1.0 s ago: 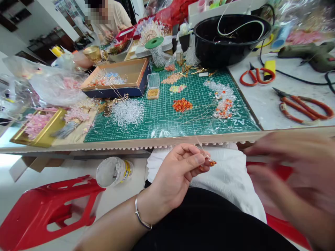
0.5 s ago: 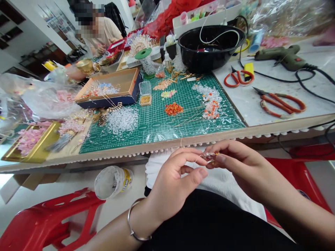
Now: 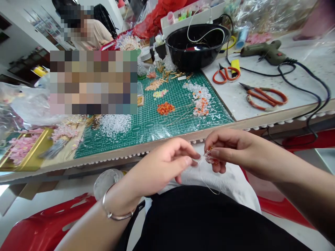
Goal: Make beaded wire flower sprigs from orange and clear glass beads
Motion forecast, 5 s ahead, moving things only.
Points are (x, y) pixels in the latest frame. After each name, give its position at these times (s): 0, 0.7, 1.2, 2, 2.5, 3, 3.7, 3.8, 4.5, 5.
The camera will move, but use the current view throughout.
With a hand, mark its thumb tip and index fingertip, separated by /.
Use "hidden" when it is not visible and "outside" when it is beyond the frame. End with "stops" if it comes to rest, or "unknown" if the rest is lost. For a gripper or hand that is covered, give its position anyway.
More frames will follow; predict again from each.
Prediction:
orange and clear beaded wire sprig: (209, 155) (209, 140) (208, 147) (203, 135) (203, 142) (207, 151) (212, 158) (211, 159) (210, 165) (211, 175)
left hand: (192, 159)/(195, 159) (213, 180)/(210, 184) (208, 166)/(208, 166) (203, 136)/(197, 143) (202, 143)/(200, 147) (210, 154)/(202, 161) (207, 160)/(206, 162) (207, 161)/(205, 164) (212, 163)/(202, 169) (216, 177)/(206, 182)
right hand: (204, 153)/(206, 155) (207, 141)/(207, 142) (205, 147)/(206, 148) (209, 136)/(204, 134) (200, 151)/(207, 157) (205, 156)/(207, 163) (210, 158)/(214, 165) (209, 158)/(213, 164) (208, 167)/(213, 174) (212, 164)/(215, 173)

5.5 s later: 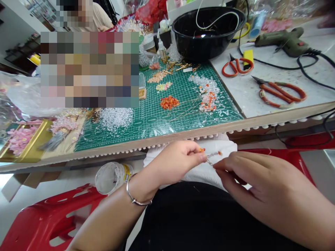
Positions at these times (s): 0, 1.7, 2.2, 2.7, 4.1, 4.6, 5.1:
orange and clear beaded wire sprig: (209, 158) (224, 164) (216, 157) (213, 163) (209, 160) (209, 151) (209, 150)
left hand: (215, 158)/(204, 164) (220, 165)/(219, 165) (209, 158)/(209, 159) (217, 161)/(209, 166) (207, 160)/(202, 165) (208, 152)/(196, 159) (221, 163)/(209, 158)
right hand: (223, 171)/(216, 174) (219, 145)/(221, 149) (235, 170)/(224, 170) (212, 158)/(215, 167) (219, 161)/(213, 166) (219, 163)/(209, 158) (228, 162)/(213, 155)

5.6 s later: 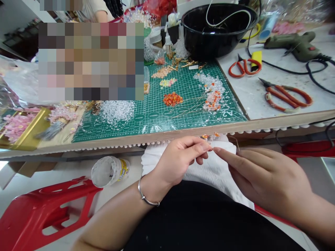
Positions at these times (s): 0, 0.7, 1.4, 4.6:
orange and clear beaded wire sprig: (210, 140) (219, 159) (211, 155) (116, 159)
left hand: (210, 143)/(212, 150) (219, 161)/(217, 175) (215, 155)/(205, 161) (101, 163)/(133, 162)
right hand: (229, 161)/(215, 152) (223, 159)/(223, 164) (217, 159)/(221, 169) (93, 52)/(97, 54)

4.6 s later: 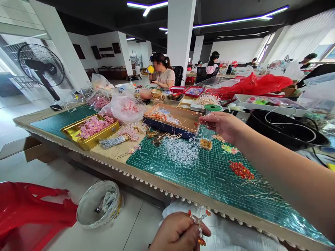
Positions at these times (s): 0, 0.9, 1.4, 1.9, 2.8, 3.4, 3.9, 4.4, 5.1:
orange and clear beaded wire sprig: (199, 222) (203, 216) (195, 190) outside outside outside outside outside outside
thin wire strand with clear beads: (198, 132) (204, 132) (249, 191) outside outside outside outside outside outside
left hand: (200, 225)/(210, 236) (205, 216)/(213, 233) (202, 195)/(210, 197) outside outside outside outside outside outside
right hand: (203, 115)/(199, 114) (209, 115)/(205, 116) (234, 187)/(241, 193) outside outside outside outside outside outside

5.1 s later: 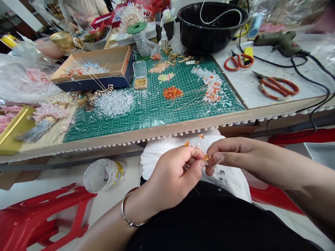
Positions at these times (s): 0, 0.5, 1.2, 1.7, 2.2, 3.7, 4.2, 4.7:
orange and clear beaded wire sprig: (199, 148) (195, 146) (191, 147) (192, 147) (192, 146) (169, 130) (195, 146) (194, 144)
thin wire strand with clear beads: (216, 166) (215, 169) (209, 167) (205, 170) (205, 170) (207, 156) (205, 161) (205, 166)
left hand: (205, 162)/(205, 169) (200, 160)/(200, 163) (199, 158)/(197, 162) (200, 159)/(200, 166) (199, 160)/(201, 164) (175, 137)/(183, 138) (203, 160)/(203, 162) (198, 162)/(196, 166)
right hand: (208, 159)/(207, 167) (213, 169)/(215, 169) (211, 168)/(217, 171) (197, 167)/(202, 172) (197, 163)/(203, 168) (206, 154)/(208, 158) (199, 160)/(208, 167) (199, 165)/(203, 171)

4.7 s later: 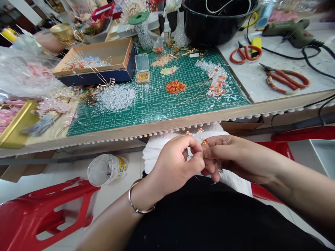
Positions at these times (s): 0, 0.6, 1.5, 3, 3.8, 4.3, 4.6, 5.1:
orange and clear beaded wire sprig: (198, 137) (200, 138) (201, 139) (181, 127) (197, 136) (208, 143) (204, 141) (198, 144)
thin wire strand with clear beads: (209, 159) (208, 160) (212, 159) (211, 151) (213, 159) (196, 154) (193, 144) hidden
left hand: (202, 155)/(200, 159) (205, 157)/(204, 162) (203, 162)/(199, 165) (183, 134)/(192, 140) (200, 148)/(203, 143) (207, 146)/(209, 154) (205, 145)/(207, 159) (200, 150)/(198, 162)
right hand: (203, 158)/(207, 163) (205, 159)/(210, 162) (205, 160)/(210, 166) (203, 152)/(213, 159) (204, 151)/(211, 157) (213, 147)/(221, 165) (207, 142)/(213, 154) (198, 144)/(202, 124)

